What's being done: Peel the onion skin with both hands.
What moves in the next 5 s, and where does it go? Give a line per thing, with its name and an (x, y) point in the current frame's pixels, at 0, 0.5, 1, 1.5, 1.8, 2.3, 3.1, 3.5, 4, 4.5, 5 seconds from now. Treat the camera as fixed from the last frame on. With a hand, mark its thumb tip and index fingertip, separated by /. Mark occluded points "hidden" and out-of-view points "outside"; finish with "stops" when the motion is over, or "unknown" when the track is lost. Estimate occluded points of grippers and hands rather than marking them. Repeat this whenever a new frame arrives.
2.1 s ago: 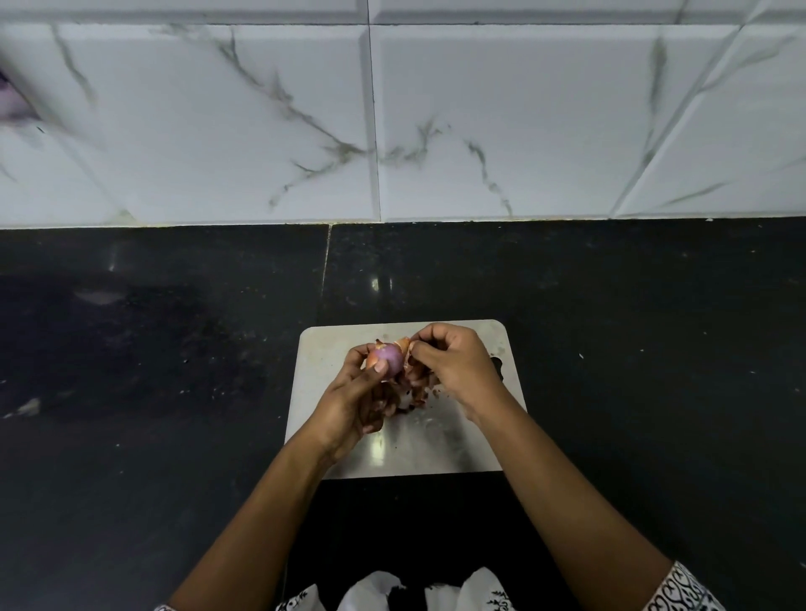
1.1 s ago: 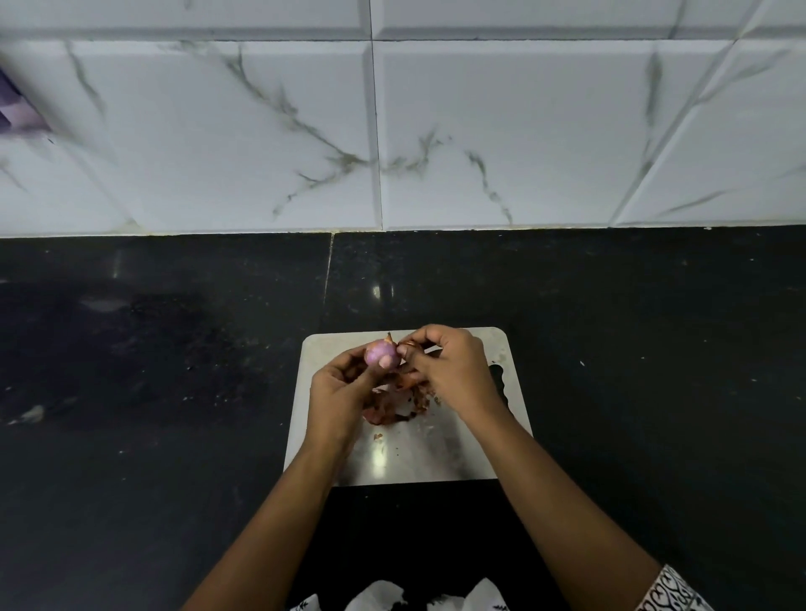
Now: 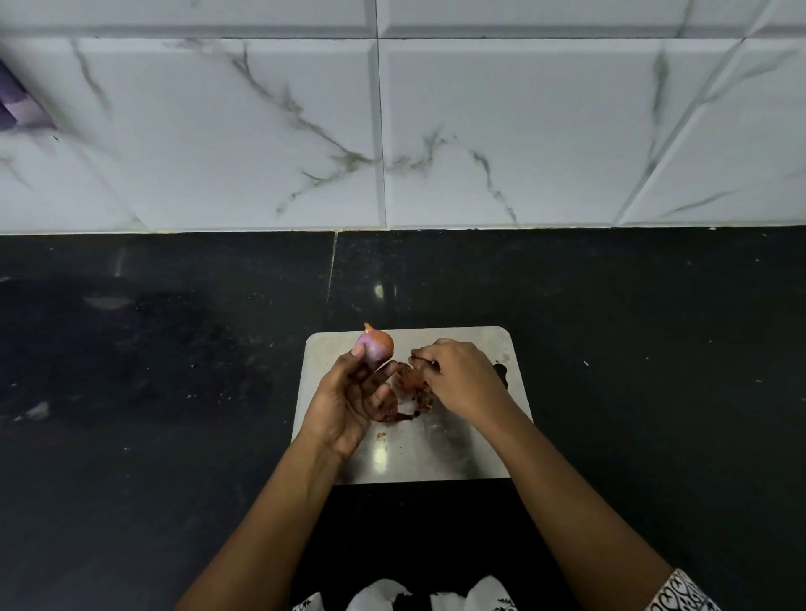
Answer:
left hand: (362, 345)/(383, 347) (383, 352)/(381, 329) (387, 363)/(376, 333) (385, 358)/(383, 333) (392, 360)/(378, 328) (393, 361)/(386, 328) (371, 351)/(396, 348) (392, 361)/(389, 342) (372, 357)/(382, 354) (357, 336)/(384, 351) (373, 335)/(390, 348)
right hand: (416, 358)/(409, 348) (392, 335)/(390, 331) (395, 339)/(392, 334) (410, 341)/(404, 338) (400, 340)/(398, 331) (400, 344)/(407, 339) (394, 341)/(399, 346) (389, 350)/(393, 350) (413, 357)/(412, 351) (408, 350)/(403, 340) (389, 345)/(387, 336)

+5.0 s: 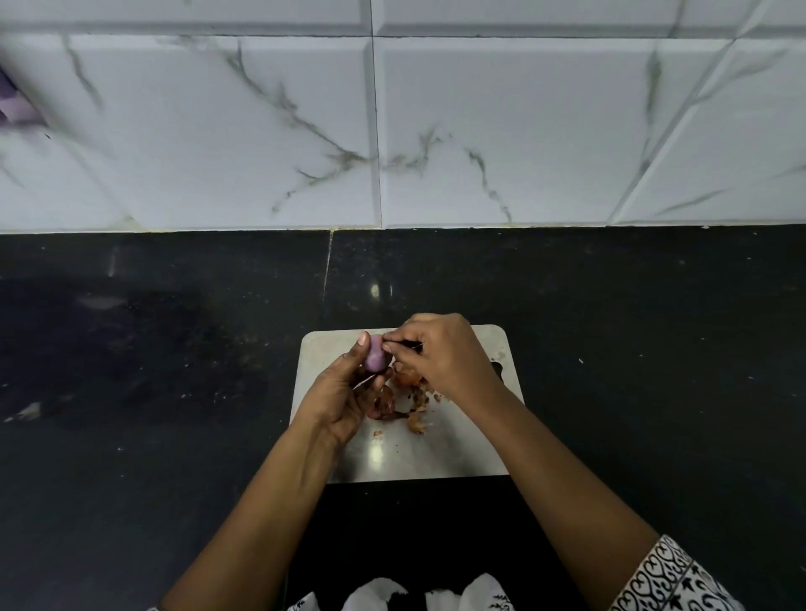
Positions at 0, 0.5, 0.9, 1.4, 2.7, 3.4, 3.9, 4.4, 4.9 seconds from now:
left hand: (369, 333)/(386, 346) (380, 341)/(395, 356) (378, 333)/(403, 353) (382, 331)/(399, 359) (378, 337)/(395, 349) (375, 363)/(385, 341) (376, 375)/(372, 333) (378, 360)/(379, 330) (385, 361)/(391, 338)
right hand: (385, 343)/(383, 334) (388, 347)/(398, 344) (393, 365)/(383, 339) (389, 363)/(379, 337) (391, 354)/(395, 331) (413, 330)/(410, 326) (395, 345)/(409, 334) (385, 369)/(386, 326) (397, 371)/(393, 336)

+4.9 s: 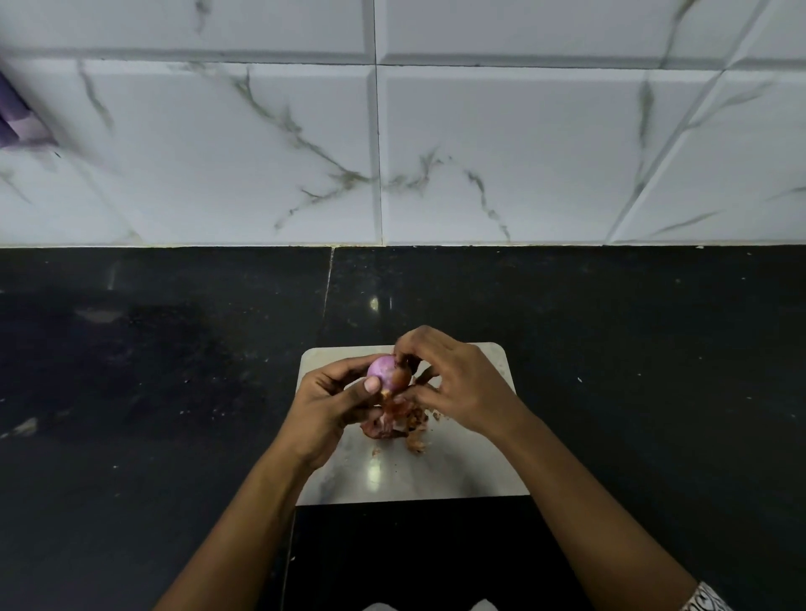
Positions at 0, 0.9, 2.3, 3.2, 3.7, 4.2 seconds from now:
small red onion: (388, 374) (383, 362) (384, 365) (380, 356) (379, 366) (387, 372)
left hand: (385, 382)/(391, 358) (398, 380)/(380, 345) (377, 362)/(382, 344) (360, 338)/(382, 342) (367, 340)/(389, 357) (380, 344)/(392, 363)
right hand: (396, 390)/(393, 356) (401, 356)/(401, 335) (396, 373)/(383, 342) (414, 353)/(413, 344) (392, 377)/(388, 357) (397, 383)/(395, 363)

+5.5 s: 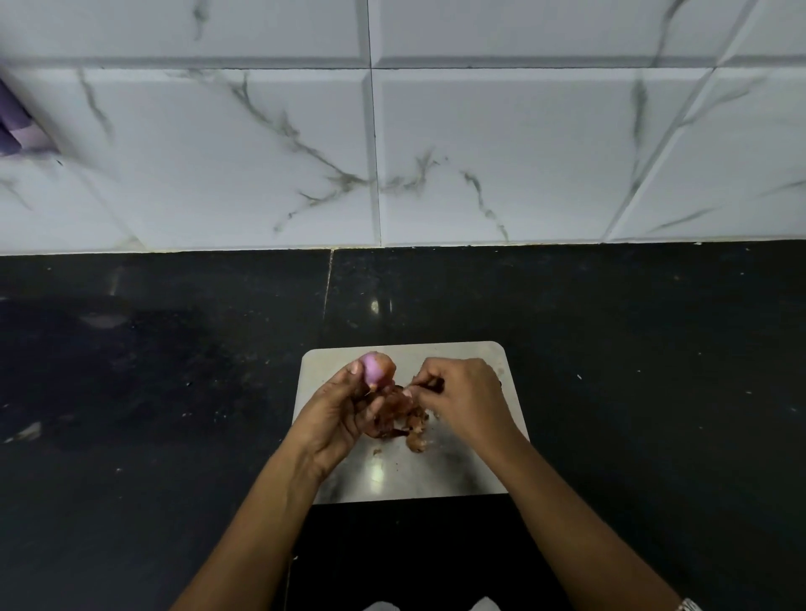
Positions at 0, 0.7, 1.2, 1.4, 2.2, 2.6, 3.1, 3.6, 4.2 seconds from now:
left hand: (359, 364)/(382, 361) (379, 368)/(394, 352) (382, 379)/(389, 333) (381, 381)/(385, 330) (386, 377)/(392, 338) (384, 374)/(393, 340) (378, 371)/(391, 343) (367, 363)/(382, 344) (352, 358)/(381, 368)
right hand: (405, 385)/(411, 382) (401, 377)/(392, 361) (382, 385)/(394, 341) (383, 387)/(397, 352) (394, 387)/(396, 353) (395, 385)/(397, 353) (402, 366)/(393, 345) (409, 405)/(408, 399) (420, 384)/(401, 378)

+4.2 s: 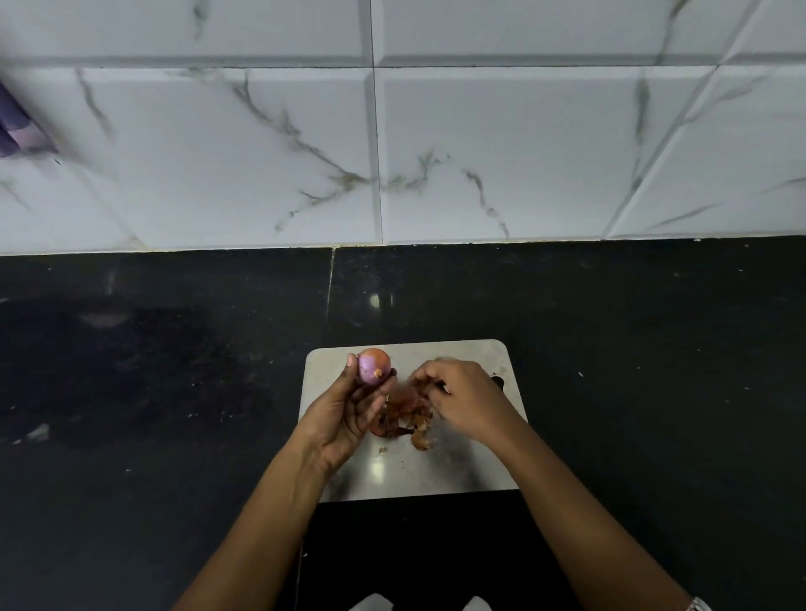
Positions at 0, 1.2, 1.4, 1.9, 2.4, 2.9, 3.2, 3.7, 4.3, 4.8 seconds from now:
left hand: (357, 359)/(387, 368) (373, 344)/(393, 369) (377, 341)/(395, 368) (377, 340)/(397, 371) (378, 355)/(401, 363) (373, 348)/(405, 362) (359, 348)/(390, 363) (354, 355)/(395, 372) (371, 342)/(403, 376) (368, 342)/(402, 376)
right hand: (425, 384)/(407, 378) (395, 381)/(375, 348) (390, 379)/(377, 349) (389, 377)/(377, 351) (399, 346)/(392, 341) (405, 360)/(401, 354) (407, 377)/(401, 374) (412, 377)/(405, 370) (384, 384)/(381, 360) (401, 379)/(383, 348)

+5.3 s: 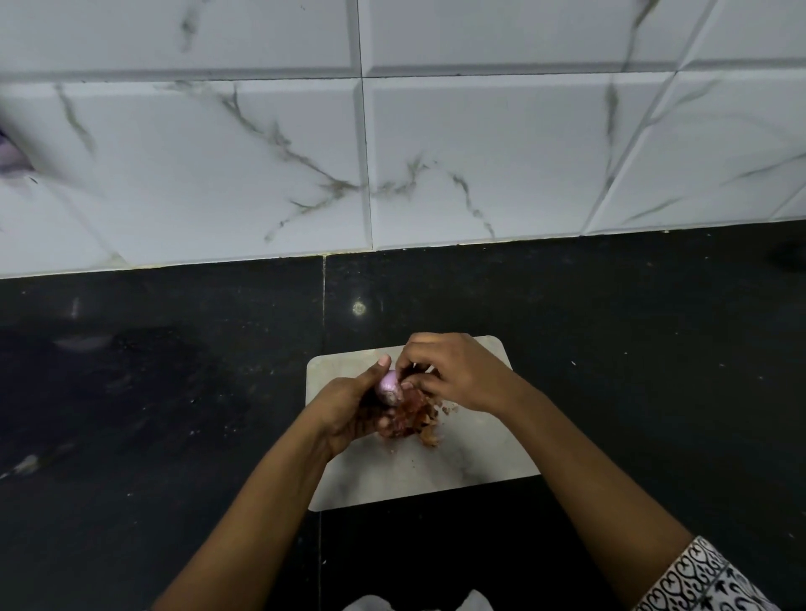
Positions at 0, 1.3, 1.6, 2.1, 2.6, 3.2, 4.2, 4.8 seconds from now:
small red onion: (390, 385) (393, 374) (396, 375) (379, 366) (378, 363) (383, 361) stops
left hand: (389, 353)/(407, 386) (380, 371)/(399, 358) (385, 368)/(403, 361) (369, 362)/(398, 361) (359, 347)/(399, 360) (367, 348)/(401, 355) (369, 350)/(398, 357) (373, 365)/(388, 349)
right hand: (405, 381)/(398, 372) (403, 388)/(394, 360) (409, 389)/(409, 376) (418, 377)/(425, 372) (393, 370)/(394, 340) (387, 367)/(395, 347) (404, 352)/(401, 348) (417, 366)/(426, 368)

